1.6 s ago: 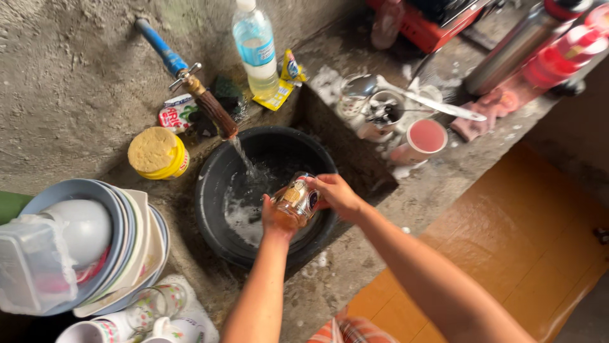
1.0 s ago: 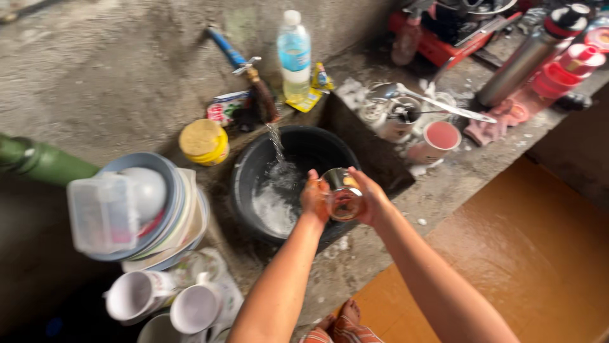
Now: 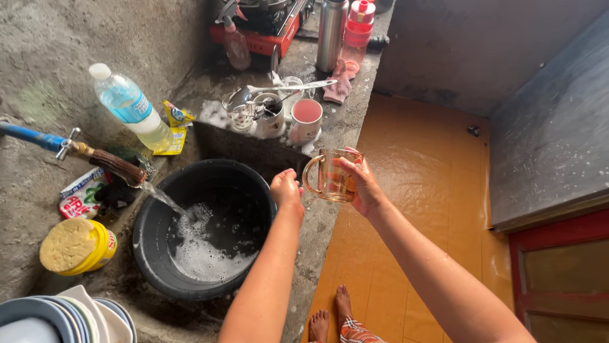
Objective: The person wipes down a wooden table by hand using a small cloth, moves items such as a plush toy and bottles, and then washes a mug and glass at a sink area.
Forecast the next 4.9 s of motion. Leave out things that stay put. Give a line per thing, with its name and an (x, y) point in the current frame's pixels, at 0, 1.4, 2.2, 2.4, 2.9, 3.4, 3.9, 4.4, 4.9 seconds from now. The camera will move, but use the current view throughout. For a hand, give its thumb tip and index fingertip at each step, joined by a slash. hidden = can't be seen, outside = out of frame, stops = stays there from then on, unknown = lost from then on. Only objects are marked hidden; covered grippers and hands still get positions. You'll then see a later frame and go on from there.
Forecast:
amber glass mug: (337, 175) (243, 205) (166, 213) (173, 202) (175, 199) (188, 193) (181, 204) (177, 186) (169, 204)
left hand: (293, 173)/(293, 170) (162, 185)/(160, 185) (168, 240)/(172, 214) (148, 219)/(157, 204) (161, 206)/(168, 198) (157, 206)/(170, 199) (163, 216)/(167, 206) (180, 177)/(158, 186) (147, 229)/(155, 215)
right hand: (344, 162)/(346, 148) (236, 204)/(237, 179) (174, 226)/(162, 202) (186, 209)/(177, 204) (158, 185)/(159, 194) (191, 206)/(191, 206) (191, 205)/(177, 208) (194, 207)/(187, 210) (177, 220)/(180, 217)

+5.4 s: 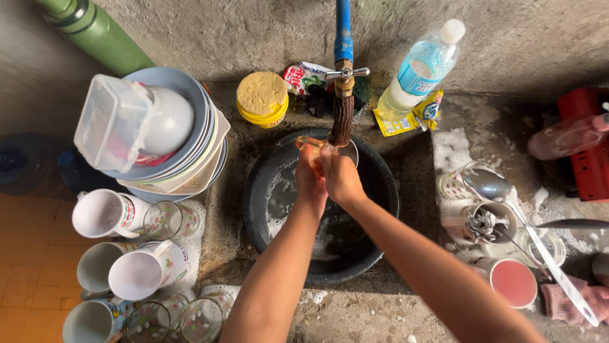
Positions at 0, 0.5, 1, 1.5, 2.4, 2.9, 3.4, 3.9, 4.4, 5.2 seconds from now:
amber glass mug: (335, 155) (325, 163) (336, 169) (338, 169) (304, 187) (325, 207) (317, 256) (291, 251) (315, 222) (296, 227)
left hand: (304, 151)/(317, 148) (297, 146)/(316, 146) (313, 152)/(321, 156) (348, 152)/(327, 140) (315, 201)/(312, 162) (299, 190)/(306, 190) (288, 253)/(285, 240) (280, 257)/(266, 233) (311, 228)/(307, 210) (259, 251)/(251, 237)
right hand: (325, 154)/(325, 170) (326, 190)/(320, 180) (317, 163)/(311, 161) (371, 151)/(375, 130) (367, 139)/(362, 139) (320, 255)/(338, 204) (311, 291)/(318, 230) (312, 268)/(275, 233) (327, 236)/(289, 234) (296, 261)/(285, 192)

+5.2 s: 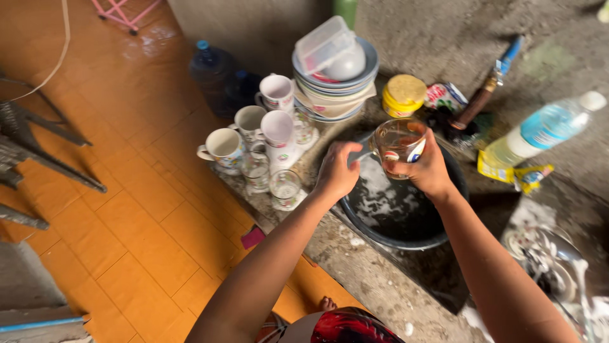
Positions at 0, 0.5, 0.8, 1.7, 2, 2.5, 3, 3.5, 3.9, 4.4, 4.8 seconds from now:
amber glass mug: (400, 148) (210, 119) (49, 163) outside outside outside outside outside outside outside outside
left hand: (354, 161)/(357, 148) (174, 120)/(172, 109) (18, 164)/(39, 162) outside outside outside outside outside outside outside outside
right hand: (386, 168)/(406, 124) (208, 150)/(211, 93) (54, 188)/(52, 140) (5, 143)/outside outside outside outside outside outside outside outside

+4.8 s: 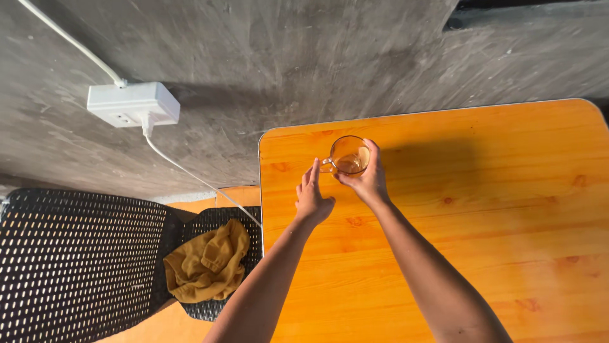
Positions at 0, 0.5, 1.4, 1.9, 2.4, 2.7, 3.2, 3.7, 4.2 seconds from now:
left hand: (331, 202)/(316, 160) (322, 203)/(303, 163) outside outside outside outside outside outside outside
right hand: (338, 175)/(366, 139) (347, 188)/(379, 153) outside outside outside outside outside outside outside

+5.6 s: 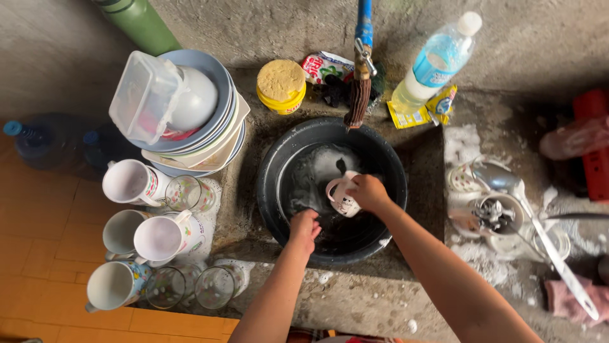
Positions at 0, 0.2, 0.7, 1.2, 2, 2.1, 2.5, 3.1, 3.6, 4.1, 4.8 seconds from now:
white patterned mug with pink inside: (346, 194) (347, 184) (353, 185) (344, 185) (350, 164) (352, 159) (363, 146) (355, 145) (323, 168) (356, 157) (324, 150)
left hand: (315, 210)/(316, 211) (327, 206)/(332, 211) (321, 202)/(333, 207) (333, 157)/(346, 169) (347, 139)/(349, 149) (355, 136)/(355, 143) (367, 127)/(363, 130) (349, 129)/(352, 134) (294, 164)/(312, 156) (348, 130)/(350, 137) (308, 145)/(325, 142)
right hand: (346, 193)/(349, 185) (347, 203)/(342, 194) (339, 195)/(341, 189) (364, 168)/(351, 170) (365, 69)/(372, 51) (362, 69)/(371, 47) (364, 59)/(363, 47) (394, 58)/(375, 62) (323, 118)/(318, 120) (371, 132)/(358, 140) (325, 133)/(335, 138)

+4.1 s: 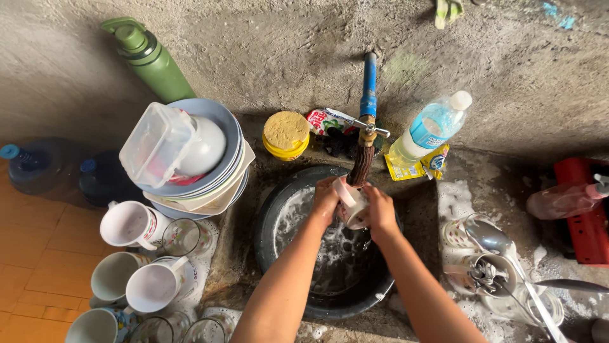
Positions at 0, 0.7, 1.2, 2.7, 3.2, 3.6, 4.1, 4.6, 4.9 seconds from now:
white patterned mug with pink inside: (353, 205) (322, 198) (340, 193) (333, 193) (335, 197) (342, 203) (333, 191) (338, 189) (340, 189)
left hand: (345, 179)/(347, 185) (307, 192)/(324, 189) (312, 187)/(317, 188) (312, 171)/(335, 174) (308, 184)/(338, 185) (334, 187)/(333, 179) (313, 193)/(334, 187) (314, 170)/(332, 171) (318, 178)/(340, 177)
right hand: (368, 184)/(356, 190) (324, 183)/(333, 186) (344, 219)/(335, 209) (342, 222)/(334, 199) (351, 187)/(342, 188) (354, 175)/(336, 180) (328, 208)/(340, 174) (337, 215)/(334, 205) (338, 173)/(331, 175)

